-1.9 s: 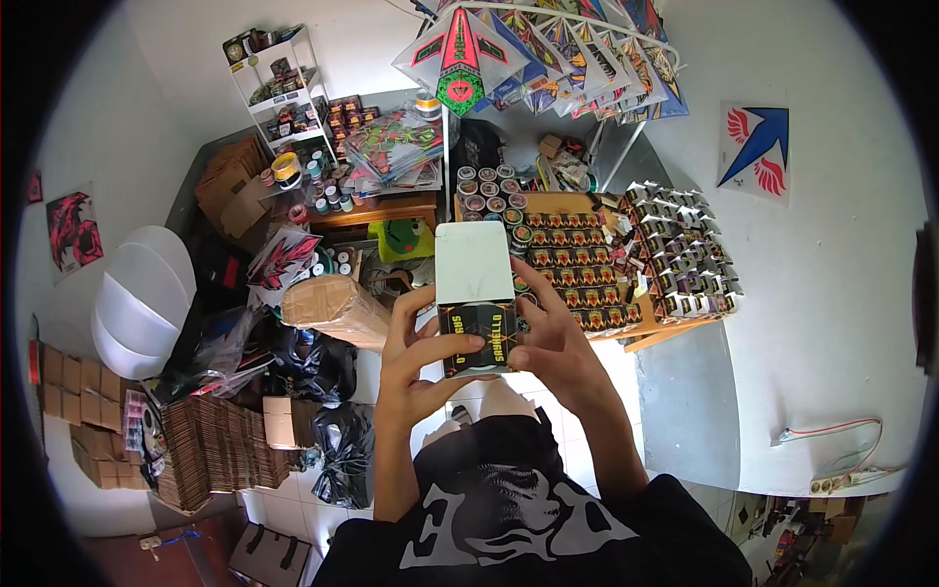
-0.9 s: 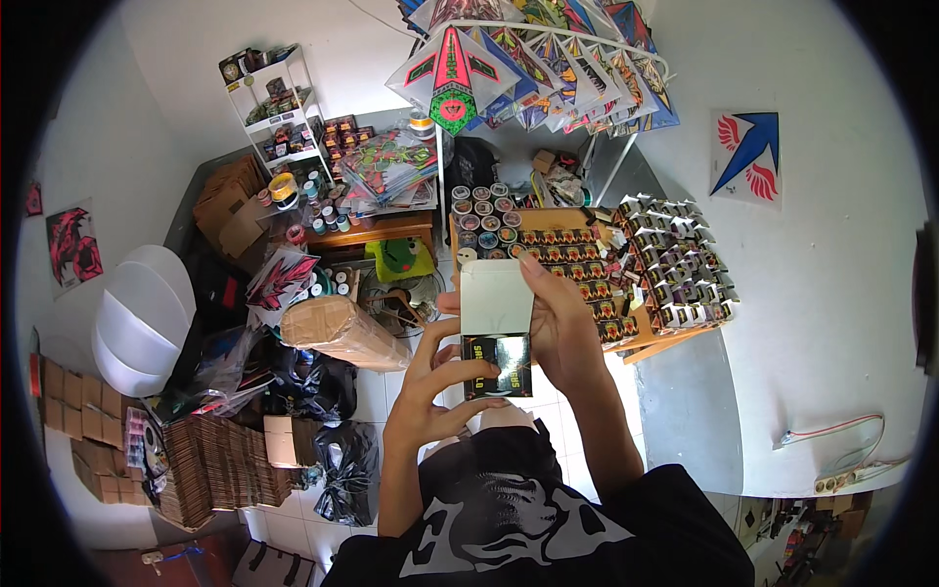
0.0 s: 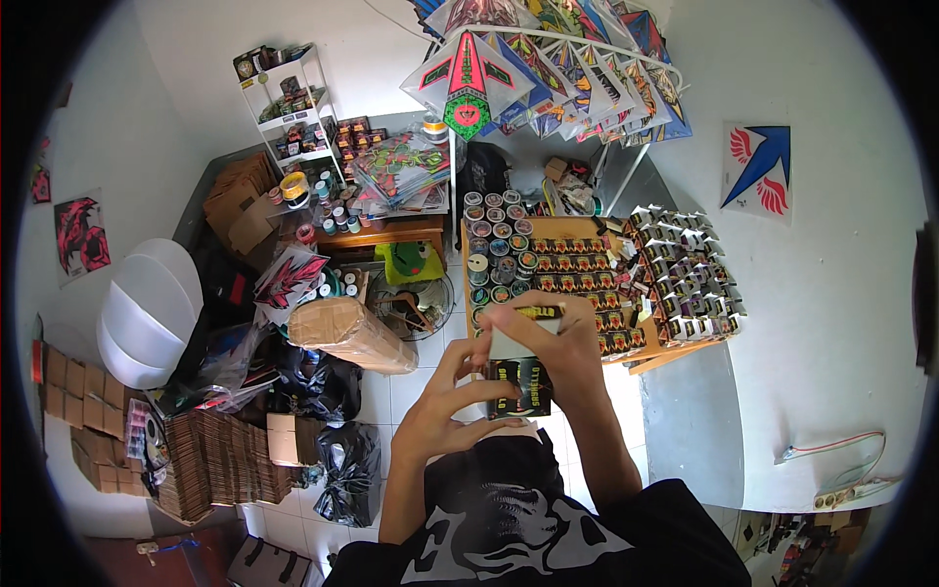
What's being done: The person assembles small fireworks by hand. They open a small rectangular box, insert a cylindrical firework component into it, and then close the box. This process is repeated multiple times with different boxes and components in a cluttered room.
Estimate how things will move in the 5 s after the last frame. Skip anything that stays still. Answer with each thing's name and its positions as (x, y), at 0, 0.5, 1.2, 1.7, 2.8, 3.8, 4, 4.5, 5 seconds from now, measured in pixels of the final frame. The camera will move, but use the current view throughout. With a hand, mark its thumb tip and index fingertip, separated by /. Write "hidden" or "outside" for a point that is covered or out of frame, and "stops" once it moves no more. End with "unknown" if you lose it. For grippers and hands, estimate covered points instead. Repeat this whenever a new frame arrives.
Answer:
black box with red and yellow shield logo: (518, 377) (516, 384) (513, 389) (505, 387) (489, 387) (473, 367) (475, 371) stops
left hand: (512, 423)/(517, 392) (511, 431)/(515, 397) (509, 433)/(511, 400) (503, 435)/(505, 400) (497, 424)/(487, 387) (483, 392)/(420, 317) (485, 391)/(408, 308) (485, 400)/(399, 310) (492, 404)/(405, 314)
right hand: (496, 305)/(479, 313) (556, 306)/(485, 307) (493, 337)/(490, 333) (544, 327)/(473, 323) (496, 349)/(457, 332) (504, 361)/(486, 345) (500, 376)/(490, 347) (509, 376)/(495, 355) (508, 391)/(496, 366)

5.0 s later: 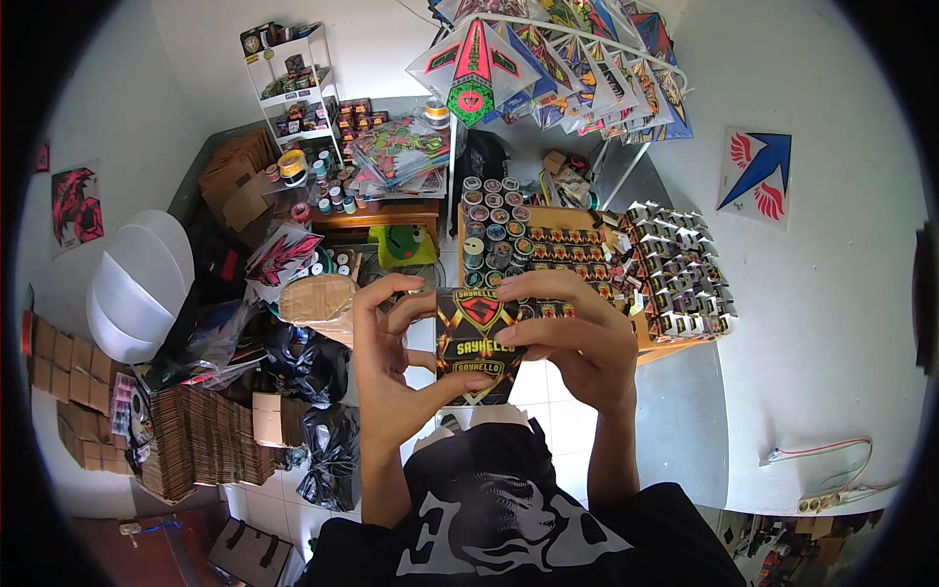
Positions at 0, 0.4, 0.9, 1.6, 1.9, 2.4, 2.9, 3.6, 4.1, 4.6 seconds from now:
black box with red and yellow shield logo: (478, 346) (492, 350) (504, 348) (496, 342) (504, 338) (514, 331) (552, 324) (711, 296) (718, 287) (711, 286)
left hand: (492, 376)/(409, 279) (503, 384)/(422, 282) (509, 384)/(431, 281) (506, 380)/(428, 281) (515, 388)/(443, 288) (519, 386)/(456, 292) (525, 359)/(498, 286) (697, 318)/(684, 262) (712, 302)/(704, 254) (702, 298)/(692, 262)
right hand: (510, 362)/(499, 334) (521, 360)/(511, 334) (539, 360)/(530, 338) (531, 376)/(517, 340) (514, 394)/(495, 352) (532, 359)/(525, 276) (568, 356)/(559, 275) (717, 319)/(706, 261) (719, 311)/(715, 259) (714, 317)/(718, 267)

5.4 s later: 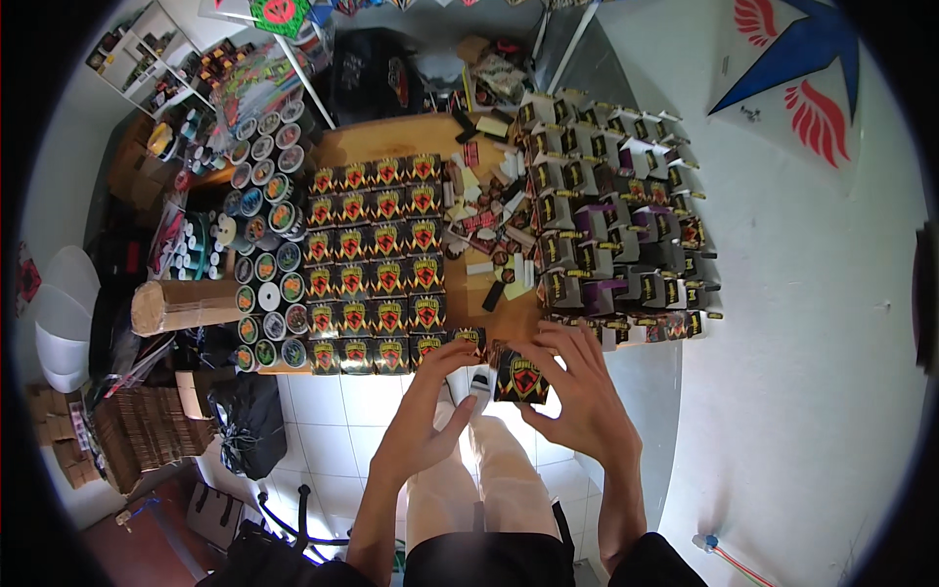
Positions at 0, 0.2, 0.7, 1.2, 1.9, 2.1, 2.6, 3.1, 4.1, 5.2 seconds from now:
black box with red and yellow shield logo: (521, 374) (521, 357) (507, 347) (501, 347) (502, 349) (504, 344) (509, 345) stops
black printed box with white interior: (565, 326) (565, 326) (565, 326) (565, 326) (565, 326) (565, 326) (568, 337) (591, 374) (359, 562) outside
left hand: (469, 400)/(474, 360) (473, 390)/(477, 353) (483, 380)/(485, 345) (480, 369)/(488, 329) (488, 378)/(489, 326) (506, 377)/(501, 320) (539, 371)/(549, 316) (530, 390)/(557, 323) outside/(314, 468) outside
right hand: (525, 405)/(518, 343) (528, 385)/(519, 330) (518, 367)/(506, 327) (514, 366)/(501, 327) (505, 371)/(495, 325) (528, 372)/(517, 339) (574, 341)/(571, 322) (613, 344)/(614, 326) outside/(436, 555) outside

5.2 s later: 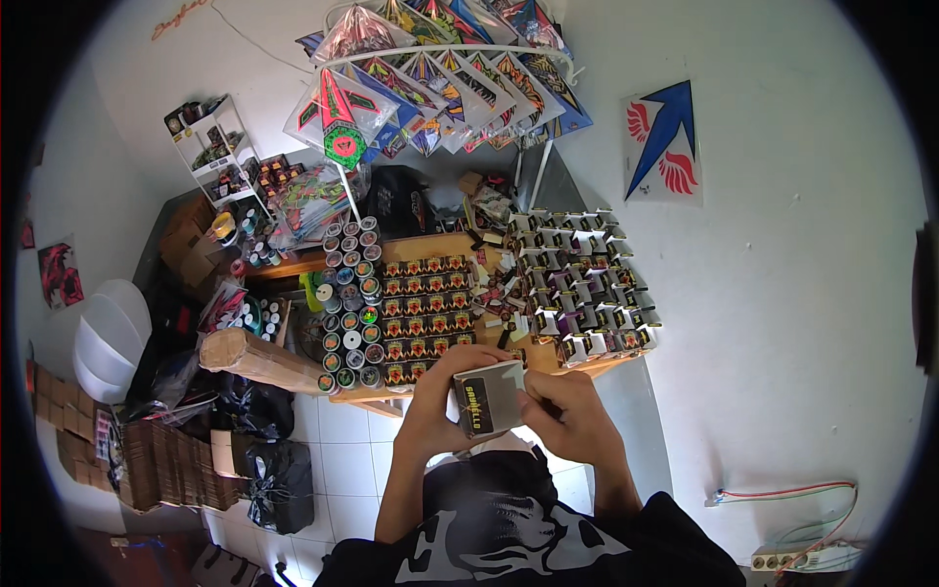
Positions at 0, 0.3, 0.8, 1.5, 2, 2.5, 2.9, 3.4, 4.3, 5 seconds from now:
black printed box with white interior: (490, 401) (513, 414) (537, 412) (530, 414) (526, 415) (509, 388) (504, 397) (541, 406) (522, 418) (506, 398)
left hand: (515, 426)/(490, 360) (524, 440)/(516, 376) (545, 434)/(538, 374) (543, 421)/(538, 368) (540, 421)/(535, 376) (520, 399)/(501, 352) (534, 428)/(500, 363) (550, 445)/(528, 349) (542, 445)/(519, 374) (528, 427)/(501, 355)
right hand: (513, 398)/(540, 408) (539, 394)/(558, 406) (560, 391)/(578, 404) (516, 424)/(538, 420) (520, 408)/(530, 414) (489, 408)/(497, 410) (531, 394)/(523, 364) (575, 395)/(558, 359) (540, 389)/(542, 379) (514, 368)/(515, 357)

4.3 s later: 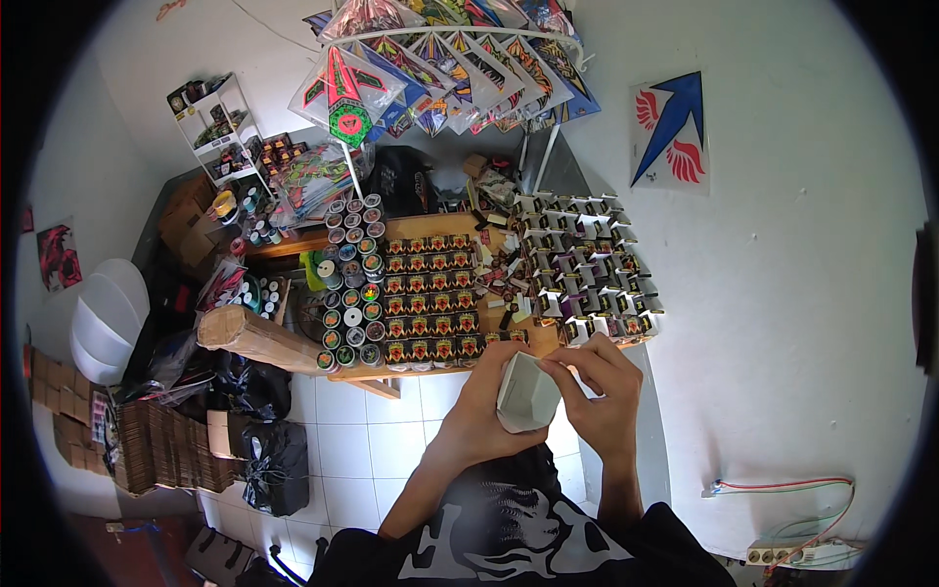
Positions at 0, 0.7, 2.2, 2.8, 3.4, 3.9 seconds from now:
black printed box with white interior: (527, 393) (510, 373) (461, 303) (471, 305) (472, 297) (467, 288)
white-backed printed sticker: hidden hidden hidden (489, 283) (488, 285) (489, 258)
left hand: (546, 423)/(525, 348) (531, 404)/(507, 329) (482, 315)/(452, 286) (488, 316)/(463, 286) (488, 309)/(463, 279) (483, 298)/(457, 271)
right hand: (546, 363)/(549, 353) (520, 342)/(521, 330) (503, 281)/(502, 267) (497, 285)/(496, 276) (487, 287)/(488, 279) (493, 261)/(492, 255)

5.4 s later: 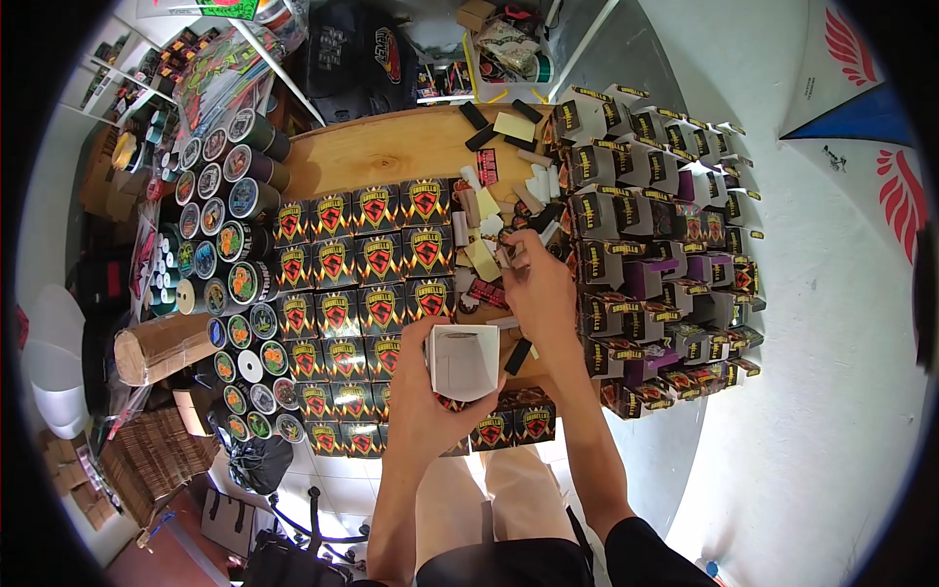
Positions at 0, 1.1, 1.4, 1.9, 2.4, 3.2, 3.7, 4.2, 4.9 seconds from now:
black printed box with white interior: (464, 361) (481, 357) (472, 370) (473, 369) (456, 387) outside outside outside (164, 470)
white-backed printed sticker: (506, 255) (477, 332) (469, 349) (472, 347) (454, 363) hidden hidden hidden hidden
small round dark sticker: hidden hidden hidden (521, 306) (515, 318) hidden outside outside (172, 490)
left hand: (490, 381)/(441, 321) (517, 382)/(463, 311) (506, 392)/(456, 327) (507, 392)/(456, 325) (500, 414)/(431, 333) outside outside outside/(194, 558) (207, 507)/(134, 419)
right hand: (505, 271)/(514, 247) (515, 327)/(522, 312) (518, 308)/(524, 299) (524, 316)/(527, 298) (525, 325)/(531, 299) unknown

